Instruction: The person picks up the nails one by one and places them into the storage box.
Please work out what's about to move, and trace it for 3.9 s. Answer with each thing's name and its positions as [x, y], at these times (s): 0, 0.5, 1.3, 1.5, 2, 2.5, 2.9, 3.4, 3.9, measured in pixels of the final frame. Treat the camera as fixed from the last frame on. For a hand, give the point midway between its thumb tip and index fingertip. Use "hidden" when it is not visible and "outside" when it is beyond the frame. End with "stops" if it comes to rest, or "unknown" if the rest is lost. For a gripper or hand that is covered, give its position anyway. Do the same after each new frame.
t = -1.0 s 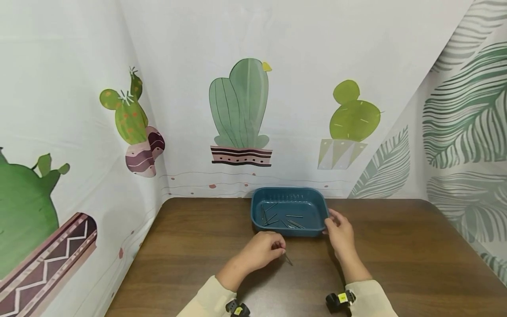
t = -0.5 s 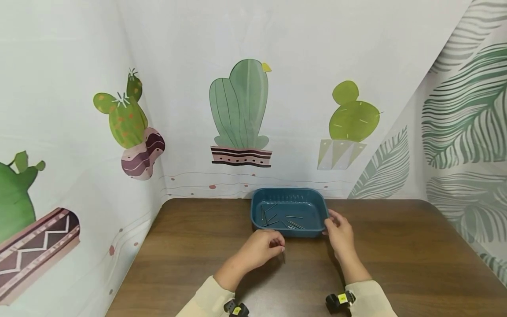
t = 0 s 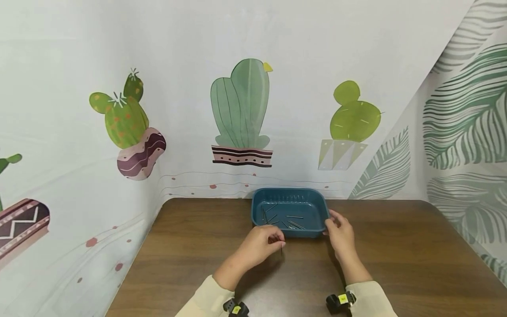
thin metal nail: [282, 251] [280, 247] [279, 232] [281, 224] [282, 213] [282, 203] [283, 196] hidden hidden
left hand: [286, 244] [286, 240] [284, 224] [286, 218] [286, 205] [286, 197] [287, 189] [288, 187] [290, 177]

